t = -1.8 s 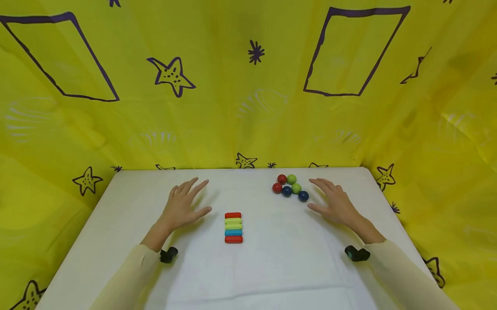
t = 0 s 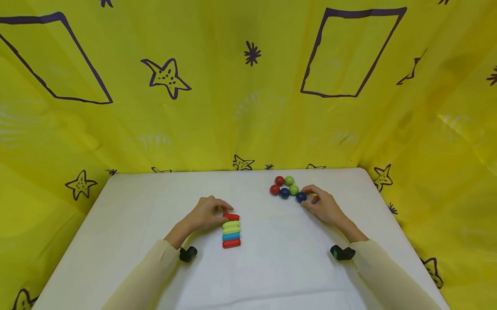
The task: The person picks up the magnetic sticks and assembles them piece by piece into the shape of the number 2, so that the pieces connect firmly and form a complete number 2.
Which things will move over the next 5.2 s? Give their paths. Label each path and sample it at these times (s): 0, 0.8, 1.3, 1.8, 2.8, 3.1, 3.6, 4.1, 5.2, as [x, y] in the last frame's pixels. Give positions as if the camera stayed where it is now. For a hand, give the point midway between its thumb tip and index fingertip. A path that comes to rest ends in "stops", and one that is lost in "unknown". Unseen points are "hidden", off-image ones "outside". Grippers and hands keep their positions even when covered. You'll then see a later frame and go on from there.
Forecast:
red magnetic stick: [231, 217] [232, 215] [234, 211] [242, 208] [272, 208] [274, 208] [275, 208] [279, 209] [279, 209]
dark blue magnetic ball: [301, 197] [301, 198] [296, 203] [288, 207] [285, 208] [286, 207] [287, 209] [292, 208] [292, 209]
left hand: [234, 216] [234, 217] [236, 214] [245, 211] [274, 210] [277, 209] [278, 210] [276, 191] [280, 191]
right hand: [306, 198] [306, 199] [301, 203] [292, 208] [290, 209] [291, 209] [291, 209] [296, 209] [296, 210]

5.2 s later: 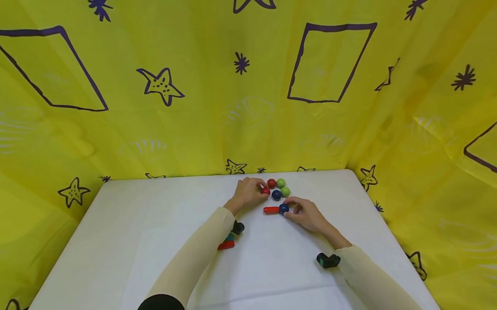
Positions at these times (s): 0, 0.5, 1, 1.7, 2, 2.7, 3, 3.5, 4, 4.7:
red magnetic stick: [271, 210] [271, 210] [271, 210] [271, 210] [270, 209] [261, 211] [251, 211] [240, 203] [240, 195] [241, 193]
dark blue magnetic ball: [283, 209] [284, 209] [284, 208] [283, 208] [282, 208] [275, 210] [265, 211] [252, 202] [253, 194] [253, 192]
red magnetic ball: [265, 192] [262, 192] [253, 200] [256, 210] [258, 209] [249, 210] [239, 211] [228, 203] [229, 195] [230, 193]
left hand: [272, 193] [268, 194] [258, 201] [260, 211] [263, 211] [254, 211] [243, 211] [232, 204] [233, 196] [233, 194]
right hand: [287, 210] [288, 210] [287, 209] [286, 209] [286, 209] [278, 211] [268, 212] [255, 202] [256, 194] [256, 191]

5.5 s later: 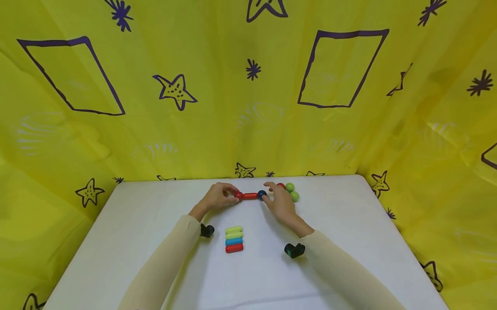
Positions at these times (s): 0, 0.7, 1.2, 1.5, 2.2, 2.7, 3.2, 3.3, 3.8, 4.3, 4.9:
yellow-green magnetic stick: [234, 230] [234, 230] [234, 230] [233, 230] [233, 229] [236, 225] [254, 215] [259, 213] [274, 212] [269, 206] [264, 204]
right hand: [266, 191] [249, 209] [235, 227] [233, 231] [234, 230] [238, 226] [257, 217] [262, 215] [277, 212] [272, 207] [266, 202]

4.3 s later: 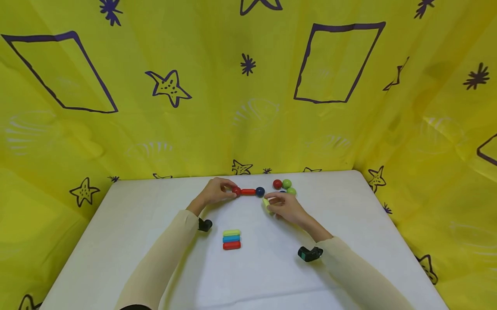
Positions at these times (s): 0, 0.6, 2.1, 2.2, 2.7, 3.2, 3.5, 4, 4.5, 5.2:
right hand: [269, 204] [263, 199] [263, 202] [263, 203] [276, 200] [294, 196] [298, 193] stops

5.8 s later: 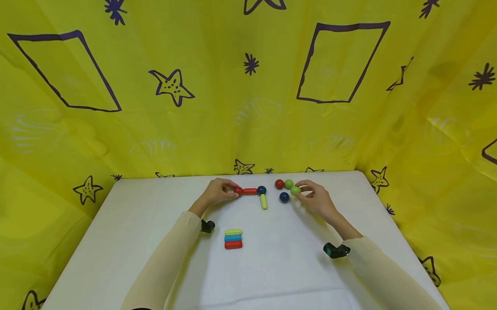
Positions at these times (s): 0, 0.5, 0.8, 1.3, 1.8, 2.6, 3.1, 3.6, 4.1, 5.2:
light green magnetic ball: [295, 191] [285, 199] [277, 205] [268, 212] stops
left hand: [242, 193] [242, 192] [242, 193] [242, 192] [242, 192] [255, 187] [266, 197] [268, 203] [270, 206] [269, 202]
right hand: [300, 191] [290, 200] [281, 207] [272, 213] stops

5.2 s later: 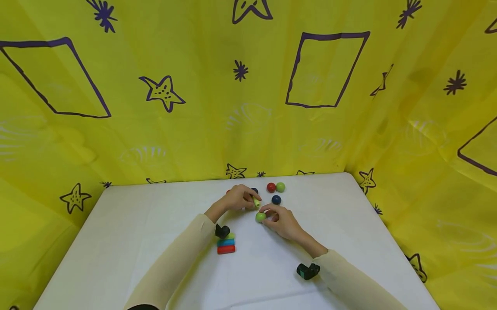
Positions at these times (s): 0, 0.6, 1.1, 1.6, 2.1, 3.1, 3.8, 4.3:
left hand: [261, 205] [260, 206] [259, 206] [259, 205] [259, 204] [255, 205] [238, 205] [228, 218]

